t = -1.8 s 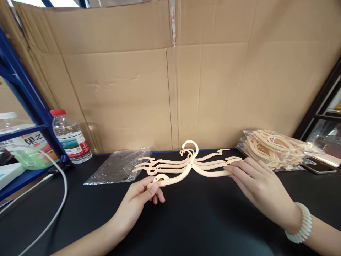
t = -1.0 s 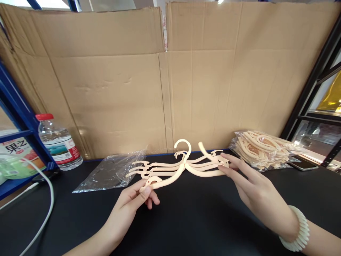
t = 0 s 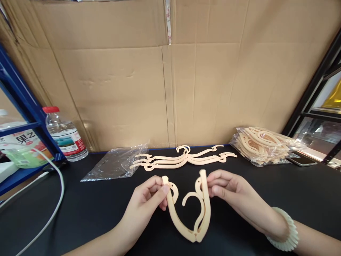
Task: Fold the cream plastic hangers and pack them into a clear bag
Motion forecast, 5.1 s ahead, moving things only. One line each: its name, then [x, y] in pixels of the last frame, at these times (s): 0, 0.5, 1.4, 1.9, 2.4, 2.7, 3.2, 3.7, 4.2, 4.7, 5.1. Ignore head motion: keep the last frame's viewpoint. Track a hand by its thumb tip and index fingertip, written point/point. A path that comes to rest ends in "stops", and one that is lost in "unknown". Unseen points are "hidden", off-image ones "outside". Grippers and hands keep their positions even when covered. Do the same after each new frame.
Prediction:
cream plastic folding hanger: [191, 210] [189, 203] [188, 211] [189, 213] [188, 208] [189, 205] [185, 198] stops
cream plastic folding hanger: [186, 161] [186, 161] [186, 161] [186, 161] [186, 161] [186, 161] [186, 161] [186, 161] [187, 167] [198, 147] [194, 152]
left hand: [173, 182]/[168, 196] [175, 187]/[173, 193] [180, 193]/[179, 196] [180, 195]/[180, 186] [178, 218]/[190, 202] [180, 229]/[192, 218] [171, 208]/[181, 193] [167, 211]/[185, 200] [167, 213]/[184, 203] [163, 198]/[172, 191] [156, 181]/[155, 167]
right hand: [211, 188]/[208, 184] [211, 222]/[191, 197] [215, 243]/[192, 199] outside/[186, 199] [210, 223]/[193, 192] [211, 227]/[192, 215] [217, 179]/[207, 168] [216, 174]/[209, 163] [215, 174]/[213, 176] [222, 163]/[221, 160] [222, 168]/[220, 163]

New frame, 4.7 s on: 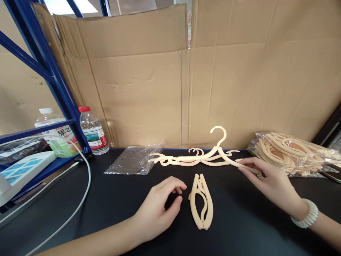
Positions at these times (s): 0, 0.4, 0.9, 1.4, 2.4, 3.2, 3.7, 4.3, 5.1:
cream plastic folding hanger: [217, 149] [215, 154] [206, 164] [202, 163] [205, 165] [207, 217] [211, 223] [212, 224] [229, 196]
left hand: [179, 197]/[188, 191] [172, 179]/[170, 166] [179, 189]/[183, 168] [178, 178]/[181, 179] [175, 169]/[174, 175] [195, 194]/[196, 204] [204, 205]/[205, 211] [203, 203]/[203, 211] [193, 220]/[204, 201]
right hand: [241, 169]/[239, 165] [241, 173]/[238, 169] [236, 180]/[231, 176] [246, 170]/[240, 165] [249, 164]/[244, 157] [240, 243]/[218, 207] outside/[215, 212] outside/[216, 217] [233, 200]/[216, 182]

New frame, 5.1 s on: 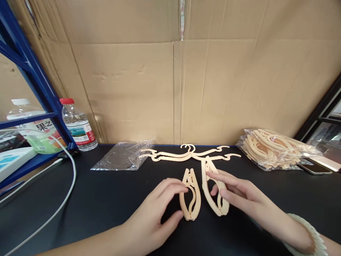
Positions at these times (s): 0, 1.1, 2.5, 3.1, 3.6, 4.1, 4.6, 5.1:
cream plastic folding hanger: [190, 195] [188, 184] [187, 186] stops
cream plastic folding hanger: [215, 188] [209, 186] stops
cream plastic folding hanger: [191, 154] [191, 154] [194, 156] [206, 135] [188, 157] stops
left hand: [180, 213]/[191, 194] [180, 239]/[196, 204] [172, 195]/[184, 185] [163, 175]/[164, 157] [165, 174]/[162, 154] [165, 180]/[171, 171] [165, 180]/[170, 174] [166, 180]/[171, 174]
right hand: [218, 192]/[204, 176] [214, 210]/[199, 186] [222, 165]/[220, 167] [232, 155]/[231, 155] [227, 170]/[222, 169] [226, 171]/[216, 163] [238, 165]/[226, 163] [237, 167]/[225, 163]

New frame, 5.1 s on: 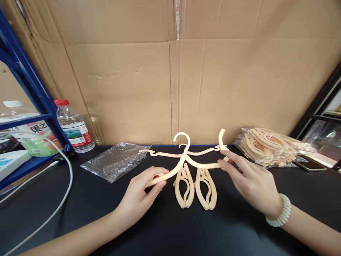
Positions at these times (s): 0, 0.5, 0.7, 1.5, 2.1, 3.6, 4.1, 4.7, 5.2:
cream plastic folding hanger: [184, 157] [186, 158] [186, 158] [188, 160] [189, 168] [196, 211] [195, 210] [194, 212] [189, 207]
left hand: [163, 181]/[168, 175] [164, 181]/[169, 176] [164, 181]/[169, 176] [165, 174]/[164, 167] [163, 168]/[159, 176] [185, 203]/[184, 203] [184, 196]/[181, 199] [184, 196]/[181, 198] [181, 188]/[178, 189]
right hand: [234, 166]/[222, 163] [227, 166]/[216, 165] [226, 167]/[217, 166] [229, 166]/[221, 161] [233, 162]/[229, 154] [220, 239]/[199, 209] [223, 244]/[200, 205] outside/[198, 209] [220, 255]/[194, 208]

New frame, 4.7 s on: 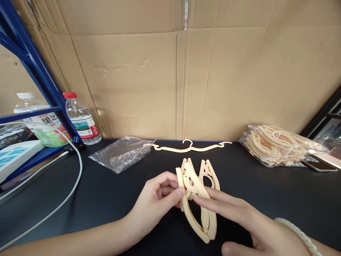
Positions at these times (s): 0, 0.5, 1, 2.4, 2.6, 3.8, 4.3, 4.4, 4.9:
cream plastic folding hanger: [188, 173] [188, 173] [188, 173] [194, 175] [196, 173] [195, 170] stops
cream plastic folding hanger: [209, 181] [209, 181] [209, 181] [214, 179] [214, 178] [214, 175] stops
cream plastic folding hanger: [197, 203] [192, 199] [167, 180] [175, 171] stops
left hand: [188, 188]/[184, 190] [185, 181]/[182, 181] [166, 167]/[164, 161] [175, 187]/[178, 185] [175, 188]/[179, 186] [170, 186]/[180, 179] [166, 183]/[180, 180] stops
right hand: [225, 247]/[202, 201] [222, 245]/[198, 200] [223, 196]/[207, 177] [218, 198]/[206, 191] [217, 197]/[205, 190] unknown

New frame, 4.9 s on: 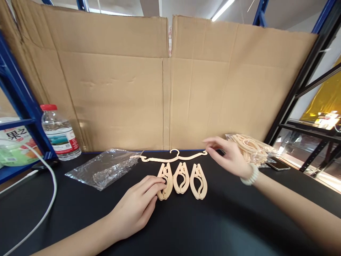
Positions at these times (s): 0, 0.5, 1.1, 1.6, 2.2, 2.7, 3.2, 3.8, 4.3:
cream plastic folding hanger: [177, 157] [178, 157] [196, 138] [185, 158] [182, 166] [182, 167] [181, 165] [181, 164] [189, 191]
left hand: [154, 195]/[168, 190] [154, 196]/[168, 192] [153, 190]/[161, 177] [150, 180]/[150, 163] [153, 183]/[159, 177] [152, 182]/[157, 179] [151, 181]/[156, 177] [152, 181]/[156, 179] [156, 181]/[153, 186]
right hand: [209, 152]/[200, 148] [199, 157]/[199, 159] [221, 152]/[219, 153] [215, 169]/[212, 167] [215, 172]/[207, 167] [221, 165]/[215, 163] [215, 172]/[207, 169] [213, 172]/[210, 166] [218, 166]/[221, 169]

